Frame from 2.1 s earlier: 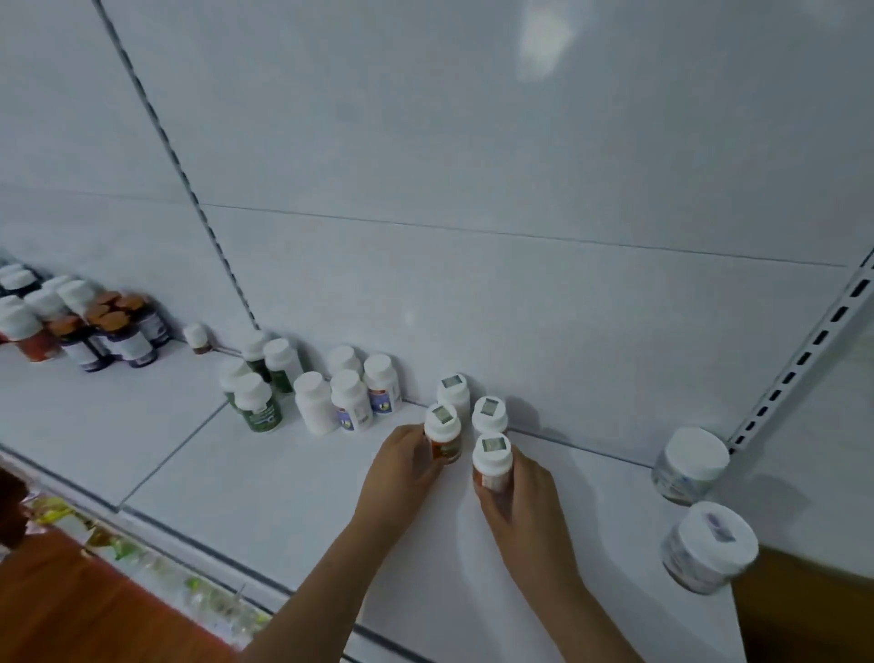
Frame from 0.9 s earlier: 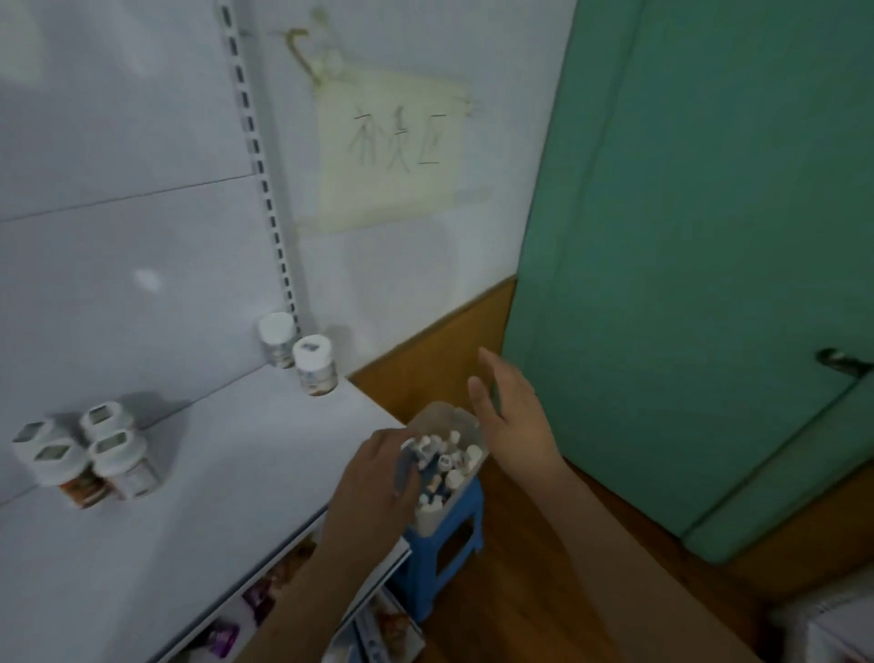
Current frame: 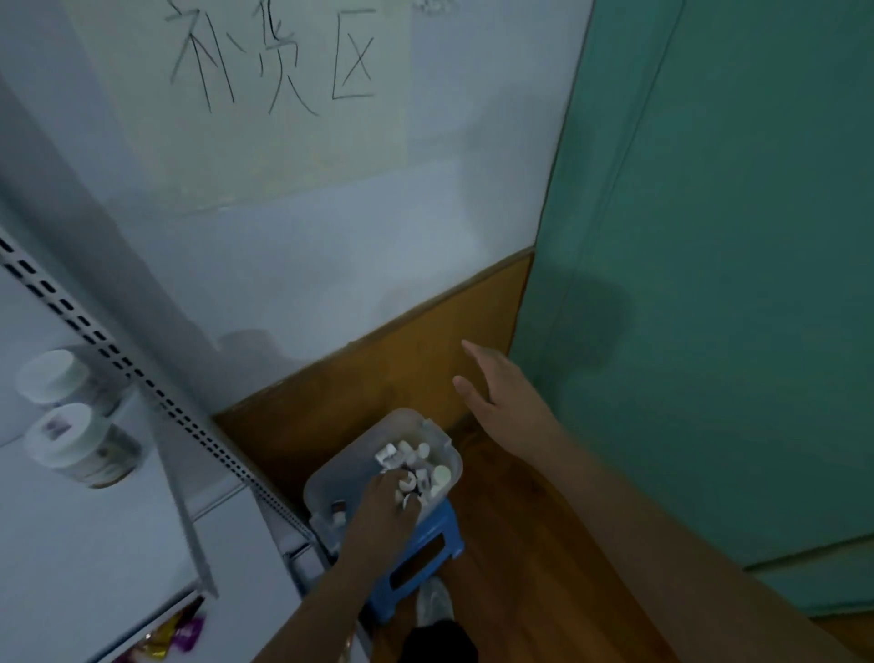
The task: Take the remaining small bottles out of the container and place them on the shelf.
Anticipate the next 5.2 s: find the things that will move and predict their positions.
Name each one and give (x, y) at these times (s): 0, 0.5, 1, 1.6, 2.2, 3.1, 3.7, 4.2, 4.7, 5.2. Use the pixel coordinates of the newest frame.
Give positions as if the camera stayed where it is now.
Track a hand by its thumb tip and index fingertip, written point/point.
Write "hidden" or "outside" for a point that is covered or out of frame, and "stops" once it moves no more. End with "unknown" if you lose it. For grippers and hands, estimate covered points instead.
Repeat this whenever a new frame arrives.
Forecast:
white bottle with blue label: hidden (411, 503) (411, 503) (407, 502) (403, 502) (355, 462) (147, 457) outside outside outside
wide white jar: hidden (407, 407) hidden hidden (403, 450) (368, 422) (197, 336) outside outside outside
left hand: (414, 490)/(415, 477) (381, 474)/(380, 479) (407, 496)/(400, 504) (428, 475)/(418, 491) (402, 496)/(398, 496) (357, 464)/(339, 468) (94, 432)/(106, 421) outside outside outside
right hand: (456, 374)/(466, 338) (417, 381)/(420, 370) (401, 446)/(395, 441) (404, 461)/(394, 449) (405, 464)/(395, 457) (371, 432)/(365, 413) (171, 299)/(149, 321) outside outside outside

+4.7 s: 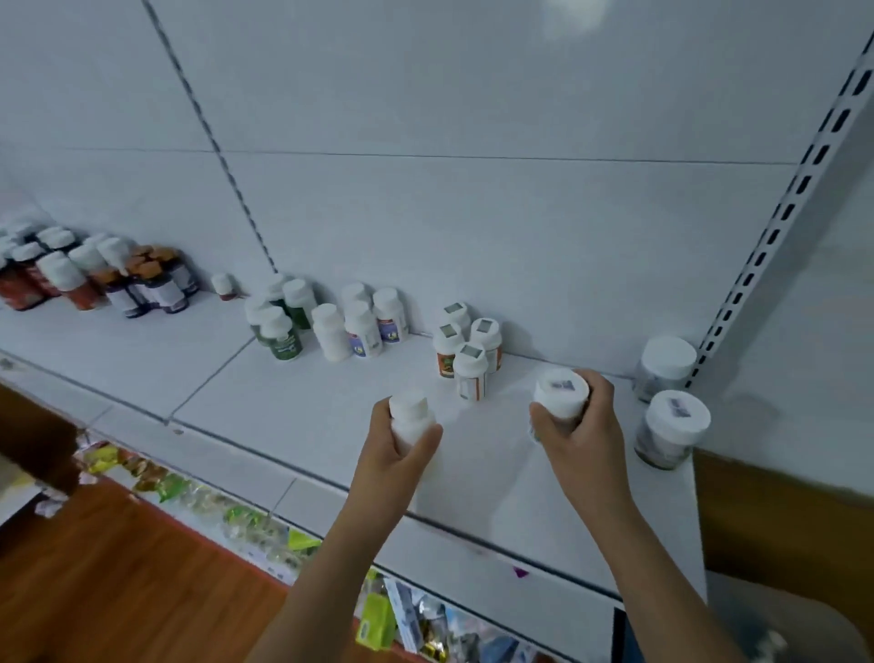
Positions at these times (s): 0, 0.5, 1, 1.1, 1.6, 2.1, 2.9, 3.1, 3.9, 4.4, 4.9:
white bottle with blue label: (411, 421) (435, 404) (431, 403) (431, 409) (413, 400) (354, 353) (347, 351) stops
wide white jar: (560, 402) (573, 395) (583, 377) stops
left hand: (436, 424)/(419, 405) (456, 428)/(446, 385) (378, 430)/(383, 388) (380, 431)/(387, 390) (316, 400)/(330, 379) (299, 394)/(317, 379) outside/(518, 655) outside outside outside outside/(754, 646)
right hand: (536, 406)/(569, 375) (549, 441)/(577, 376) (433, 413)/(487, 390) (394, 414)/(456, 395) (399, 416)/(424, 387) (344, 379)/(370, 364) outside outside outside outside outside

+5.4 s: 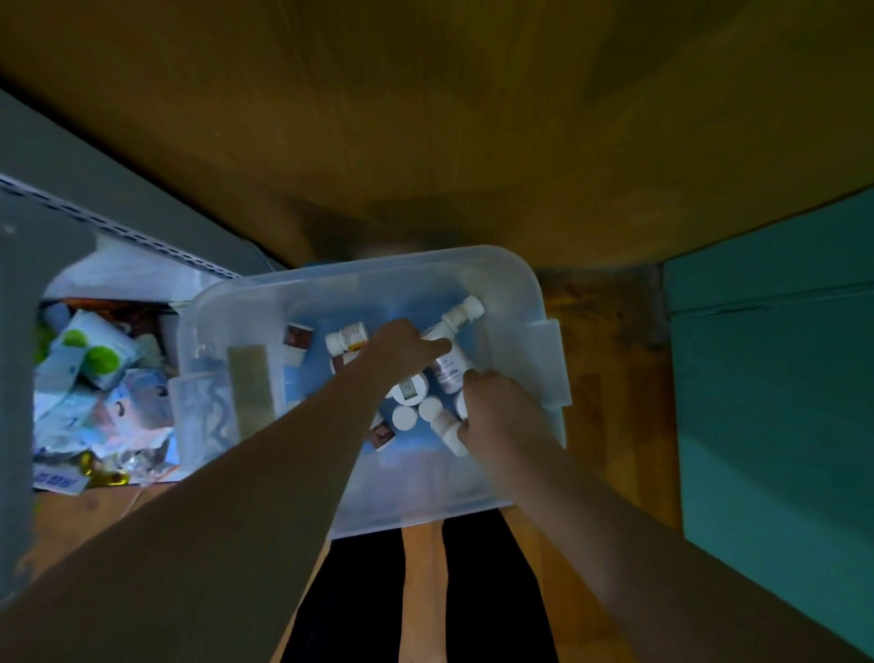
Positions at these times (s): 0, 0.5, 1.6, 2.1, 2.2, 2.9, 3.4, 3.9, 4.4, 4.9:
wide white jar: (447, 358) (405, 324) hidden hidden hidden hidden hidden hidden hidden hidden
white bottle with red label: (467, 403) (462, 378) hidden hidden hidden hidden hidden hidden hidden hidden
left hand: (447, 339)/(423, 351) (408, 320)/(382, 309) unknown
right hand: (459, 406)/(465, 382) (438, 400)/(465, 335) unknown

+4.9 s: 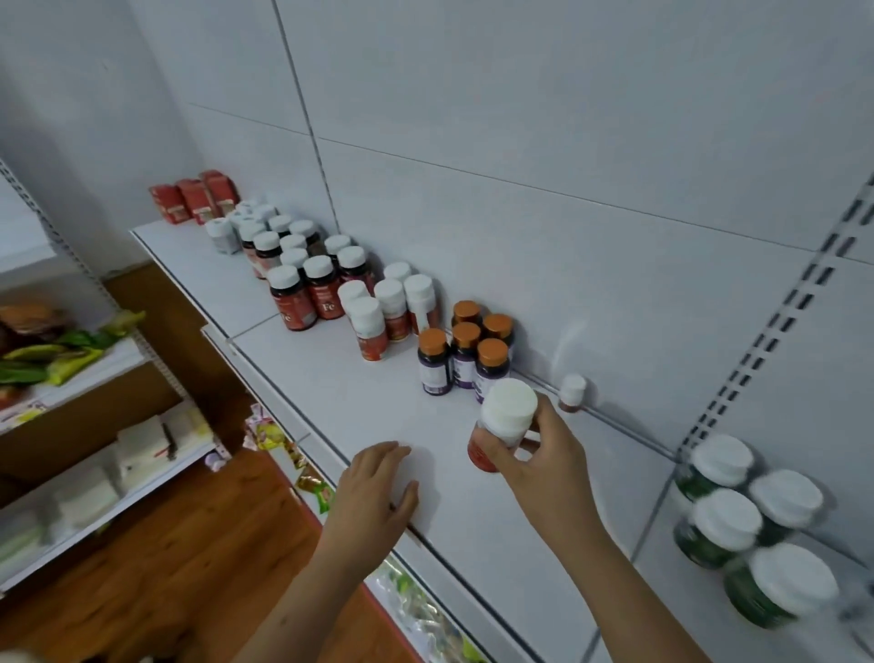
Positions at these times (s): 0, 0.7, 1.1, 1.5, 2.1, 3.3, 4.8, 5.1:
white bottle with red label: (501, 424) (320, 337) (331, 327) stops
left hand: (416, 478)/(410, 443) (294, 384)/(294, 358) (292, 386)/(295, 360) (373, 485)/(398, 458) unknown
right hand: (474, 436)/(506, 395) (309, 362)/(341, 339) (317, 361)/(353, 340) (411, 402)/(455, 388) unknown

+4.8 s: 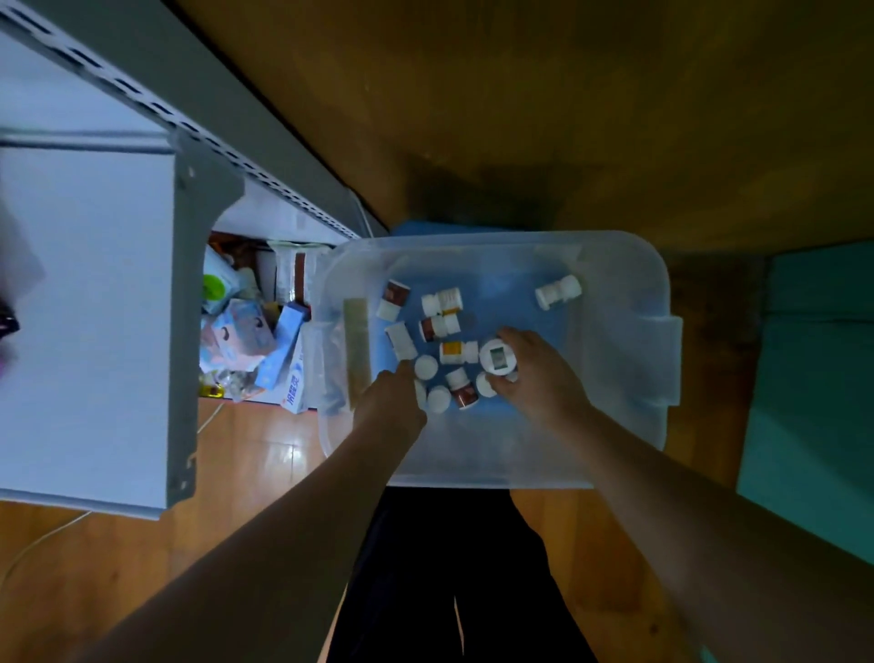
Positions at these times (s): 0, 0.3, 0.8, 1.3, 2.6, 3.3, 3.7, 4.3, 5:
white bottle with blue label: (411, 395) (408, 397) (248, 631) hidden hidden hidden hidden hidden hidden
white bottle with orange and green label: (498, 358) (524, 344) hidden hidden hidden hidden hidden hidden hidden
left hand: (420, 408)/(409, 368) (420, 422)/(405, 369) outside/(80, 575) unknown
right hand: (491, 380)/(499, 338) (507, 367)/(521, 323) unknown

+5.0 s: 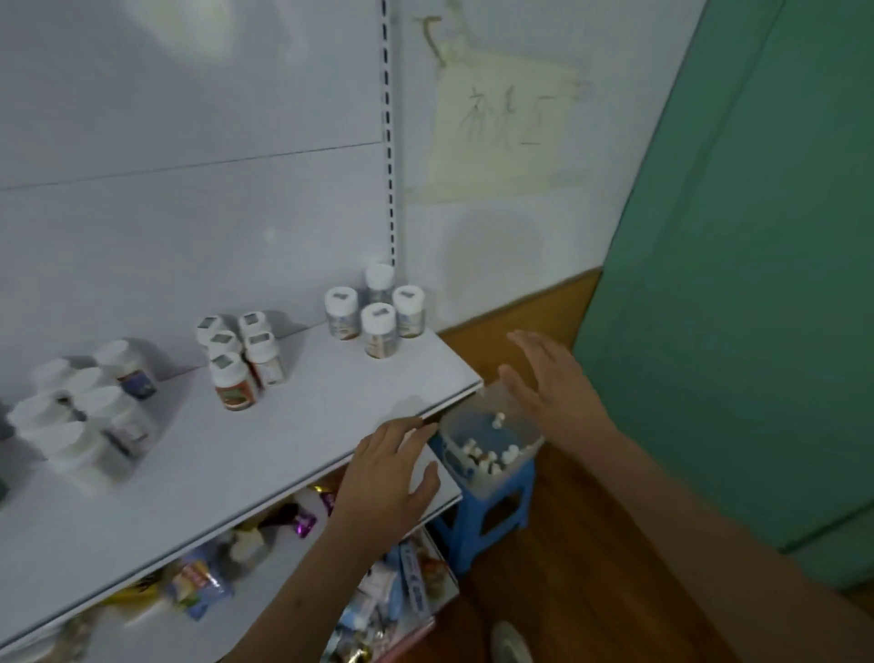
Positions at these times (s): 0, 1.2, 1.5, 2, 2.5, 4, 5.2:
small white bottle with brown label: hidden (470, 459) (470, 459) (470, 459) (468, 466) (500, 392) outside
small white bottle with brown label: hidden (500, 465) (500, 465) (500, 465) (499, 464) (506, 293) outside
left hand: (433, 460)/(433, 426) (527, 407)/(507, 417) (505, 432)/(492, 428) (477, 460)/(468, 457) (474, 463)/(467, 462) (518, 382)/(495, 382) outside
right hand: (503, 364)/(514, 333) (553, 335)/(549, 325) (534, 382)/(526, 375) (504, 447)/(497, 446) (504, 468)/(493, 461) (490, 278)/(475, 285) outside

